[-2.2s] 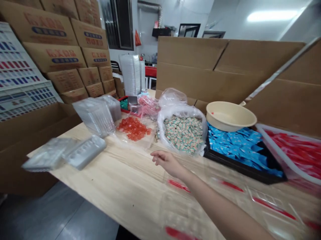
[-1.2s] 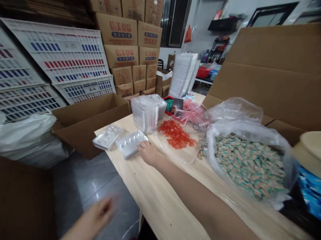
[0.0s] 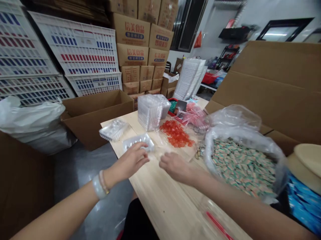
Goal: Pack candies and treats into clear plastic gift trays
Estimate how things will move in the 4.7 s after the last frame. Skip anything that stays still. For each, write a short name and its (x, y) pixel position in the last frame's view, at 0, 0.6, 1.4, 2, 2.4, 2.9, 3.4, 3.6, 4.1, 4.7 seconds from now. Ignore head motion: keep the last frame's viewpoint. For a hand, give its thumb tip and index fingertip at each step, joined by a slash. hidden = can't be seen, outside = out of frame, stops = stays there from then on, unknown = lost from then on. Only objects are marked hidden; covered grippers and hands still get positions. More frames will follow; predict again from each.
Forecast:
short stack of clear plastic trays: (138, 145) (140, 145) (138, 141) (138, 140) stops
clear plastic gift tray: (164, 159) (182, 180) (177, 160) stops
clear plastic gift tray: hidden hidden hidden hidden (139, 134) (147, 162) stops
left hand: (146, 156)/(146, 154) (140, 153)/(142, 141) (138, 146)/(141, 137) (137, 144)/(140, 136) (134, 140)/(134, 129) (136, 145)/(138, 137) stops
right hand: (164, 166)/(162, 168) (182, 189)/(175, 177) (145, 143)/(145, 144) (145, 142)/(145, 143) (145, 142)/(143, 144) (145, 145)/(145, 145) (143, 140)/(142, 142) stops

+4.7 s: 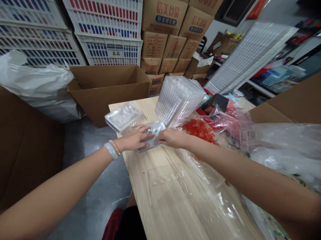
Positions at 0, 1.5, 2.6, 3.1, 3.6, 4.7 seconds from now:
clear plastic gift tray: (220, 200) (220, 200) outside (202, 209) stops
clear plastic gift tray: (165, 184) (165, 184) outside outside hidden hidden
left hand: (150, 146)/(154, 136) (149, 145)/(155, 137) outside (214, 215)/(213, 195) unknown
right hand: (160, 142)/(160, 144) (154, 144)/(155, 143) outside/(216, 232) (236, 212)/(231, 195) (217, 159)/(219, 150) (219, 160)/(217, 155)

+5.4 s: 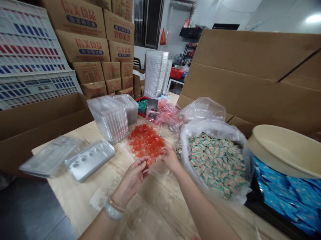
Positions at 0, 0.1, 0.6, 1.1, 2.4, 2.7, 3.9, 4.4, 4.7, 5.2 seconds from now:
orange-red candy: hidden hidden hidden hidden outside outside (188, 208) (183, 194) (181, 190) (178, 182)
orange-red candy: (149, 162) (150, 164) (153, 165) (152, 167) outside outside (182, 213) (174, 191) (174, 193) hidden
left hand: (148, 163)/(148, 159) (150, 165)/(150, 160) (153, 164)/(152, 158) (150, 166)/(150, 162) outside outside (190, 205)/(189, 216) (179, 190)/(178, 184) (177, 194)/(178, 186) (175, 205)/(177, 195)
right hand: (163, 154)/(160, 150) (162, 157)/(159, 151) (159, 156)/(156, 159) (165, 140)/(166, 145) outside outside (193, 207)/(186, 200) (185, 183)/(180, 183) (183, 184)/(177, 179) (189, 204)/(183, 200)

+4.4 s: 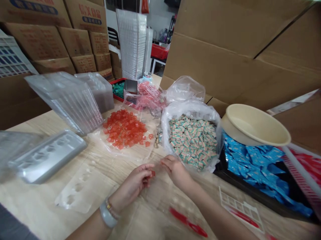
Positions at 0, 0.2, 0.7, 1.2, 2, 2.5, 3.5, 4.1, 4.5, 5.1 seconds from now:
orange-red candy: (160, 176) (160, 172) (159, 165) stops
orange-red candy: hidden hidden hidden hidden hidden (152, 146) (155, 202) (153, 181) stops
orange-red candy: hidden hidden hidden hidden hidden hidden hidden (140, 208) (132, 209) (140, 228)
left hand: (154, 174)/(156, 168) (154, 177)/(155, 170) (151, 188)/(154, 178) (149, 194)/(157, 190) (142, 140)/(147, 139) (141, 144)/(145, 141) unknown
right hand: (163, 165)/(158, 167) (162, 166)/(156, 162) (165, 185)/(159, 182) (156, 171)/(151, 171) (151, 136)/(149, 138) (153, 148)/(149, 146) (157, 203)/(155, 199) (155, 197)/(150, 186) (150, 192)/(148, 190) (144, 236)/(139, 225)

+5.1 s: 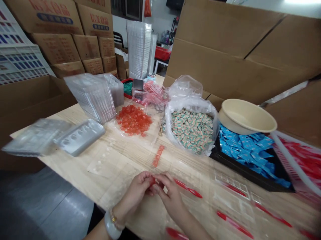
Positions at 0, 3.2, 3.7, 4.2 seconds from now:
clear plastic gift tray: (120, 191) (120, 191) (130, 188) (128, 174)
orange-red candy: (152, 181) (154, 163) stops

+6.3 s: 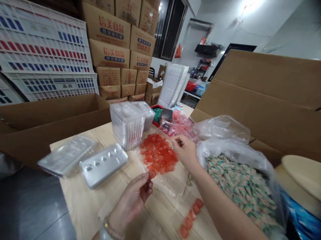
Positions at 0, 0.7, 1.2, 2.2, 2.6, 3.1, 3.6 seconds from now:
orange-red candy: (151, 174) (162, 186) (161, 200) (159, 229) stops
orange-red candy: hidden hidden hidden hidden (163, 195) (155, 203) (158, 232)
left hand: (149, 175)/(152, 173) (166, 181)/(166, 184) outside (152, 170)/(155, 167) (169, 193)/(169, 188) (163, 209)/(167, 198) (163, 223)/(161, 236)
right hand: (173, 139)/(171, 141) (167, 186)/(162, 181) (163, 235)/(161, 235) (162, 176)/(159, 173) (169, 193)/(164, 190) (171, 207)/(165, 207) (166, 235)/(163, 225)

